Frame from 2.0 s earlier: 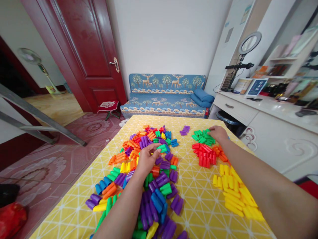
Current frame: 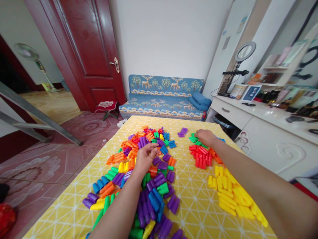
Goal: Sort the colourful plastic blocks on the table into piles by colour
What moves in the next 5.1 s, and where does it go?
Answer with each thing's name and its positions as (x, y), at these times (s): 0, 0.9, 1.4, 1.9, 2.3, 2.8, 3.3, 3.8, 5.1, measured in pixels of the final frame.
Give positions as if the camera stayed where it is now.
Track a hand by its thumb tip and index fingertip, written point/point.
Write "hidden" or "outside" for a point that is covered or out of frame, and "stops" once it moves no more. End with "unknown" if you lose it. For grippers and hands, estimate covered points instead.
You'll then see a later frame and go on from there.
orange ridged block: (153, 171) (153, 171) (153, 170) (160, 161) (167, 159) (173, 160) (171, 161) (171, 161) (170, 164)
left hand: (159, 149)/(159, 146) (161, 152)/(163, 152) (148, 171)/(156, 167) (160, 162)/(159, 157) (168, 159)/(164, 158) (137, 149)/(138, 143) (129, 148)/(128, 155) (124, 155)/(129, 148) (158, 158)/(153, 153)
right hand: (199, 140)/(197, 140) (174, 162)/(171, 160) (175, 162)/(171, 161) (175, 161)/(172, 160) (167, 167)/(170, 157) (171, 162)/(173, 156) (170, 162)/(172, 156) (170, 163)/(172, 156) (165, 167)/(165, 155)

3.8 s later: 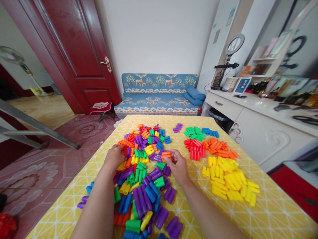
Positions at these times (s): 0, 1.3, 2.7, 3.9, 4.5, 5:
red ridged block: hidden hidden hidden (141, 167) (141, 167) (149, 161)
left hand: (121, 154)/(126, 147) (152, 153)/(148, 149) (131, 141)/(131, 140) (135, 174)/(133, 163) (139, 168)/(138, 165) (147, 163)/(146, 158)
right hand: (165, 157)/(167, 151) (160, 161)/(159, 150) (179, 157)/(175, 150) (175, 158)/(170, 152) (172, 161)/(165, 151) (155, 169)/(152, 157)

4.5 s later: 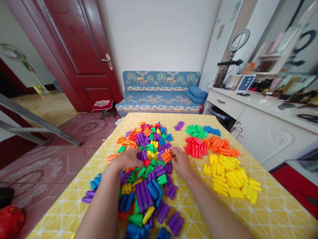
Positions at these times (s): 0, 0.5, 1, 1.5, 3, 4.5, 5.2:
red ridged block: (147, 163) (152, 158) (157, 153) (152, 166) (168, 157) (184, 143) hidden
small yellow block: hidden (156, 151) (166, 149) (156, 155) hidden hidden hidden
small red block: hidden hidden hidden hidden (133, 141) (146, 145) (155, 157)
left hand: (141, 165)/(140, 162) (149, 160)/(148, 155) (152, 165)/(154, 150) (154, 161)/(157, 151) (135, 144)/(135, 141) (146, 144)/(147, 142) (152, 159)/(153, 155)
right hand: (174, 158)/(167, 149) (156, 166)/(154, 155) (159, 157)/(157, 155) (159, 163)/(155, 164) (171, 154)/(168, 153) (188, 141)/(181, 141) (154, 160)/(155, 154)

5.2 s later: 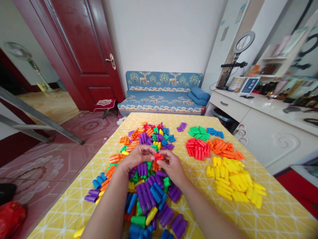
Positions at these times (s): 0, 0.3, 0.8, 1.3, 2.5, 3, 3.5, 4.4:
small red block: (158, 157) (159, 157) (197, 137) (196, 142) hidden hidden hidden hidden
green ridged block: hidden hidden hidden hidden (153, 150) (156, 152) (159, 153) (196, 123)
left hand: (156, 159)/(156, 155) (157, 159)/(159, 157) (155, 151)/(155, 148) (154, 149)/(154, 146) (151, 152)/(155, 148) (154, 153)/(157, 149) (156, 154)/(160, 149) (155, 153)/(158, 153)
right hand: (157, 160)/(158, 155) (157, 162)/(159, 154) (194, 140)/(195, 137) (196, 144)/(198, 142) (166, 157)/(164, 153) (164, 158)/(159, 149) (160, 158)/(158, 153) (199, 124)/(197, 122)

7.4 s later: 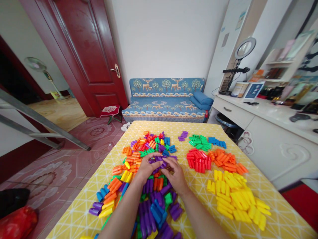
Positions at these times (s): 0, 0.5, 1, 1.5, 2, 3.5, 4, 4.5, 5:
purple block: (157, 161) (162, 162) (170, 162) (171, 165) (171, 163) (179, 135) (179, 135) (179, 135) hidden
purple block: hidden hidden hidden (170, 158) (170, 158) (172, 152) (174, 155) (182, 138) (180, 139)
left hand: (163, 161)/(161, 155) (162, 157)/(160, 151) (158, 149)/(156, 145) stops
right hand: (163, 169)/(163, 158) (167, 165)/(167, 162) (170, 164)/(172, 162) (172, 167)/(171, 162) (174, 166)/(172, 164) (172, 157)/(172, 147) (175, 157)/(172, 150) (184, 140)/(182, 139) (183, 135)/(183, 133)

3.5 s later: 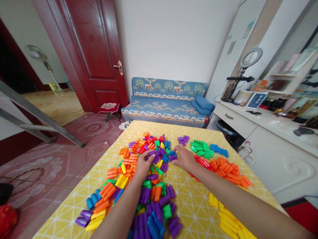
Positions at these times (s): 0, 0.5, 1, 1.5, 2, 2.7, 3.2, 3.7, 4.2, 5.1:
purple block: (173, 157) (174, 161) (184, 143) (181, 144) (181, 144) (181, 144) (181, 144) hidden hidden hidden
purple block: (152, 153) (152, 153) (152, 154) (152, 153) (151, 154) (158, 156) (184, 148) stops
purple block: hidden hidden hidden hidden hidden hidden (151, 155) (153, 155) (157, 157) (188, 139)
right hand: (173, 163)/(173, 152) (175, 163)/(173, 155) (186, 146)/(184, 144) (185, 140)/(184, 138) (179, 137)/(178, 135) (162, 155)/(160, 153) (187, 147)/(186, 147) (180, 152)/(181, 154) (157, 161)/(156, 159) (188, 141)/(189, 140)

